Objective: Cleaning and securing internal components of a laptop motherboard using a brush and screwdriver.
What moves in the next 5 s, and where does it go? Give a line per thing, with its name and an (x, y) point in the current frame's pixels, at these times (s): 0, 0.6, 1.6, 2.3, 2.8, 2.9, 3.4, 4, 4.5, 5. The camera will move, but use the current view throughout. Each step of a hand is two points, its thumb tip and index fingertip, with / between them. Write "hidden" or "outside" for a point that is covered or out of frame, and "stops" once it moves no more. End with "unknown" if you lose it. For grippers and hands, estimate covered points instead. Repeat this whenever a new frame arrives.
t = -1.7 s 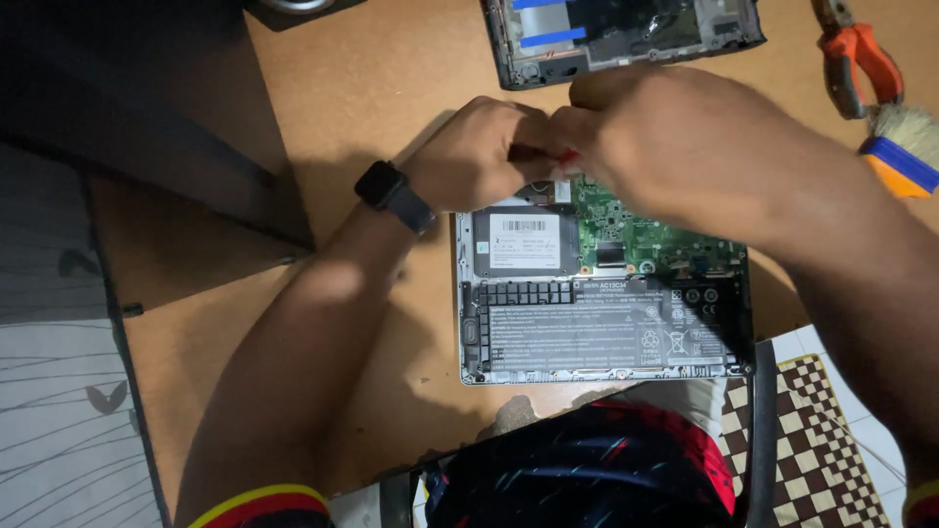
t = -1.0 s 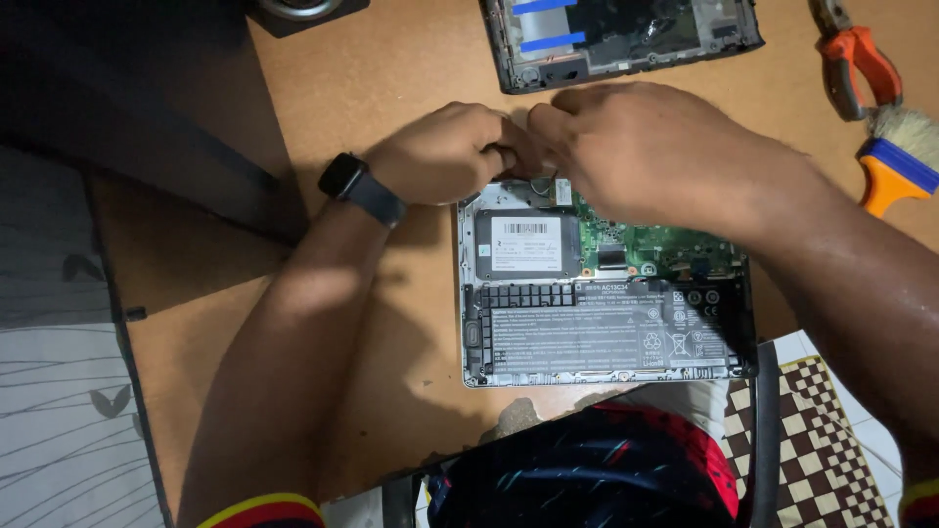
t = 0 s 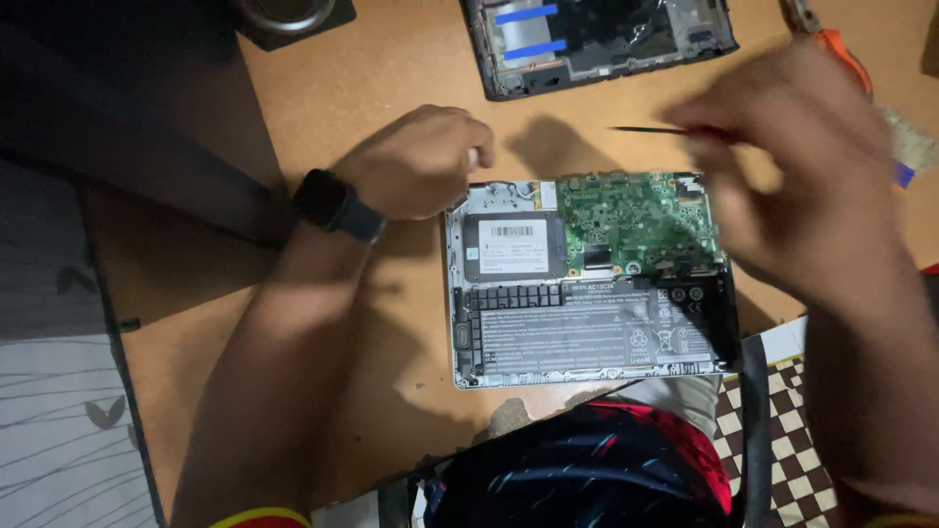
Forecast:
small red-handled screwdriver: (695, 132) (767, 189) (757, 217) stops
left hand: (455, 166)/(472, 178) (426, 203)/(417, 195) (443, 199)/(443, 194) (435, 201)/(445, 188) (443, 200)/(440, 181) (440, 201)/(436, 183) (437, 208)/(432, 193) stops
right hand: (702, 121)/(674, 123) (775, 236)/(762, 207) (744, 344)/(742, 327) (747, 343)/(738, 332) (745, 349)/(739, 332) (746, 353)/(739, 331) (738, 365)/(733, 338) (736, 365)/(736, 339) (738, 361)/(737, 335) (727, 370)/(734, 339)

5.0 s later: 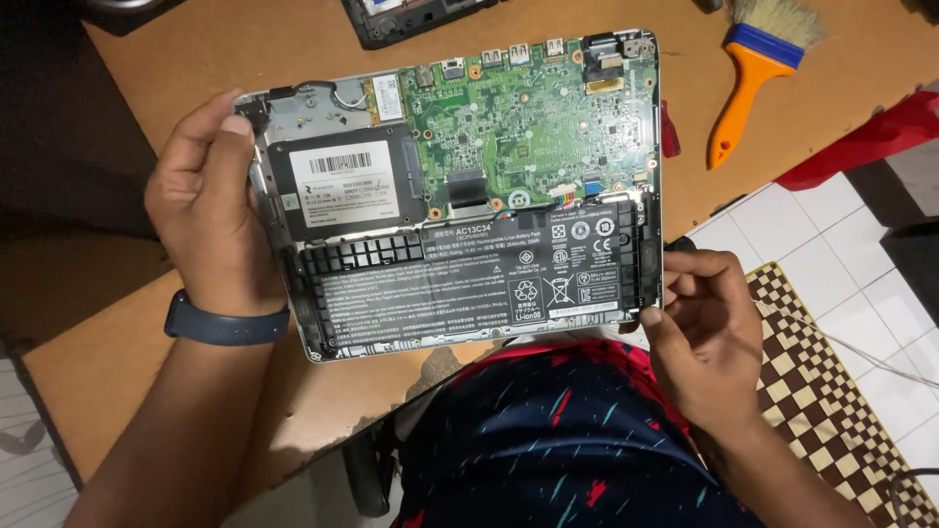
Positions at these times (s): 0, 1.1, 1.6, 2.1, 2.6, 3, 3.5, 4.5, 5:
open laptop with exposed motherboard and battery: (461, 199) (460, 199) (458, 198) (450, 197) (451, 197) (458, 200) (458, 203) (474, 207) (486, 213)
left hand: (242, 126)/(236, 98) (241, 127)/(237, 102) (235, 125)/(248, 100) (214, 109)/(264, 104) (202, 98)/(265, 100) (211, 102)/(265, 100) (252, 113)/(268, 100) (253, 86)/(307, 93) (264, 127)/(281, 86)
right hand: (647, 310)/(663, 270) (644, 317)/(662, 271) (644, 316)/(663, 272) (647, 313)/(671, 273) (651, 315)/(681, 280) (657, 320)/(685, 284) (657, 318)/(685, 279) (672, 327)/(705, 282) (681, 326)/(712, 281)

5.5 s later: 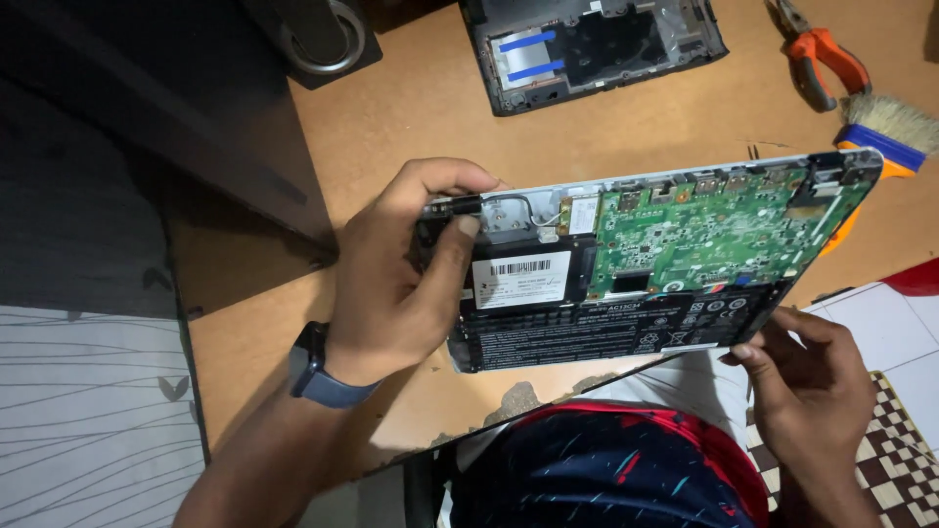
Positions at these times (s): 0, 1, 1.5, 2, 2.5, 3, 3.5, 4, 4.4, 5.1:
open laptop with exposed motherboard and battery: (634, 270) (620, 255) (594, 256) (564, 259) (559, 259) (577, 316) (649, 513) outside outside outside
left hand: (465, 217)/(487, 186) (463, 224)/(478, 189) (457, 236)/(462, 207) (448, 236)/(455, 210) (445, 239)/(459, 218) (462, 283)/(463, 257) (538, 494)/(532, 490) outside outside outside
right hand: (743, 348)/(776, 319) (795, 322)/(826, 281) (508, 234)/(525, 209) (522, 217)/(537, 215) (498, 227)/(530, 216) (512, 270)/(535, 269) (593, 414)/(609, 425) (659, 527)/(666, 519) (656, 478)/(634, 509) (619, 469)/(614, 475)

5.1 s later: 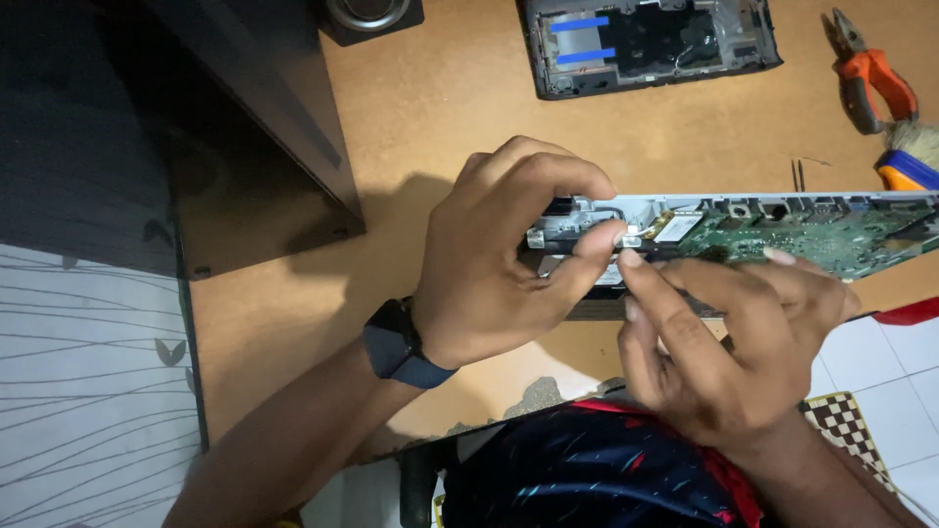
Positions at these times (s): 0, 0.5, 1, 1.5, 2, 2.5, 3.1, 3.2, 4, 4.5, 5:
open laptop with exposed motherboard and battery: (707, 249) (715, 246) (721, 247) (713, 250) (717, 253) (703, 247) (653, 246) (643, 249) (617, 254) stops
orange and blue paintbrush: (908, 173) (908, 173) (908, 173) (908, 173) (908, 173) (908, 173) (908, 173) (908, 173) (908, 173) (908, 173) (893, 196)
left hand: (620, 228)/(603, 198) (624, 224)/(611, 192) (626, 227)/(607, 190) (623, 230)/(601, 199) (624, 237)/(605, 200) (578, 207)/(552, 120) (503, 186)/(520, 139) (501, 188)/(527, 148) (538, 196)/(535, 161) (547, 201)/(537, 171) (507, 275)/(499, 241)
right hand: (648, 292)/(630, 261) (656, 300)/(636, 262) (678, 204)/(696, 199) (649, 213)/(672, 201) (648, 217)/(682, 195) unknown

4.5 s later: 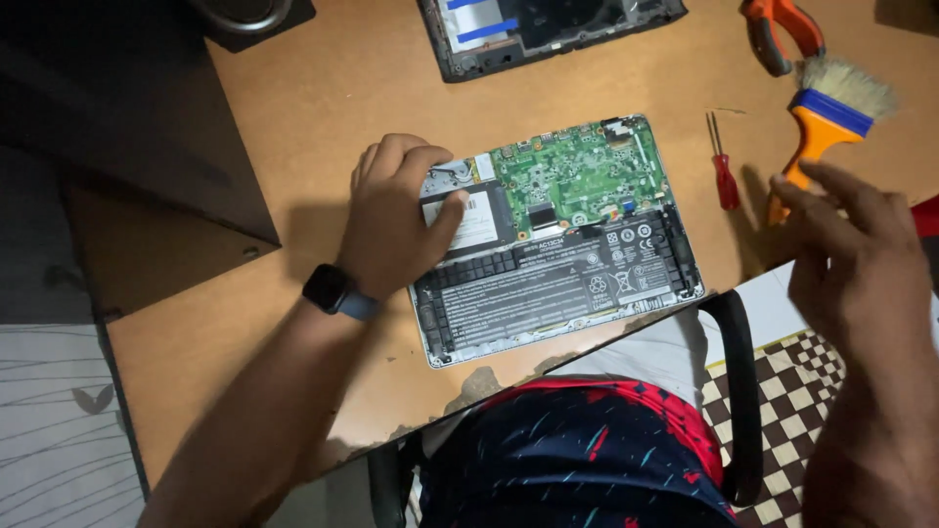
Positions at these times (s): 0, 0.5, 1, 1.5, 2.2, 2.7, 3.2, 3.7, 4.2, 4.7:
orange and blue paintbrush: (825, 129) (831, 144) (800, 141) (769, 212) (755, 225) (813, 147) (609, 133) (589, 120) (593, 188) (667, 224)
left hand: (461, 193)/(451, 162) (434, 273)/(424, 239) (403, 248)/(419, 214) (411, 246)/(424, 211) (416, 242)/(432, 217) (466, 291)/(418, 262) (444, 269)/(424, 250) (403, 281)/(424, 235) (415, 284)/(422, 238) (427, 285)/(421, 238)
right hand: (821, 236)/(774, 186) (795, 207)/(771, 187) (795, 224)/(773, 189) (744, 309)/(705, 264) (739, 309)/(718, 286) (782, 218)/(790, 221) (689, 130)/(687, 85) (692, 60)/(668, 16) (611, 155)/(599, 144) (746, 211)/(738, 184)

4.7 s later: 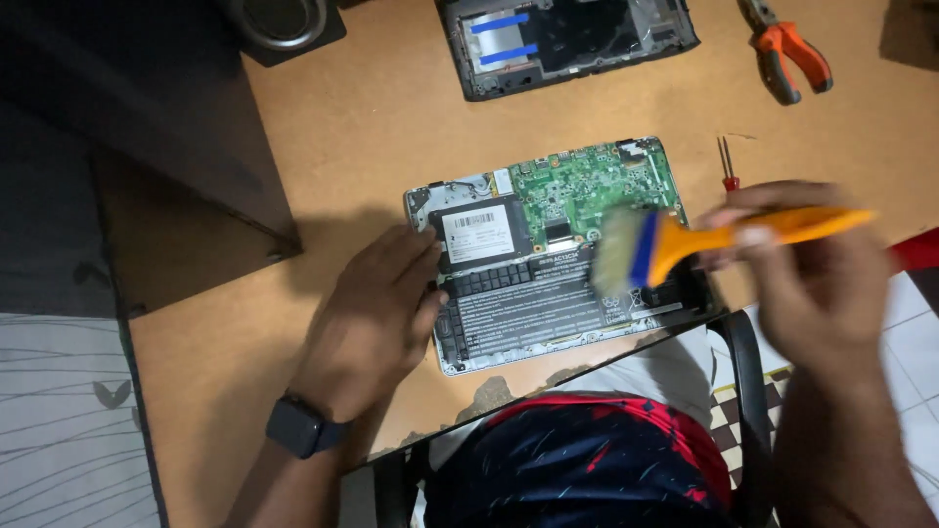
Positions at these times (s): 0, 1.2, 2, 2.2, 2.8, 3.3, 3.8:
open laptop with exposed motherboard and battery: (558, 252) (562, 266) (573, 257) (577, 257) (558, 259) (556, 255) (566, 260)
orange and blue paintbrush: (681, 242) (875, 246) (824, 184) (641, 230) (730, 123) (674, 259) (691, 273)
left hand: (442, 296)/(438, 250) (486, 338)/(484, 269) (469, 304)/(454, 255) (461, 301)/(457, 257) (467, 313)/(453, 257) (455, 345)/(448, 267) (453, 385)/(445, 361)
right hand: (756, 232)/(749, 206) outside outside (697, 180)/(682, 176) (803, 87)/(793, 81) (727, 229)/(716, 224) (754, 320)/(736, 303)

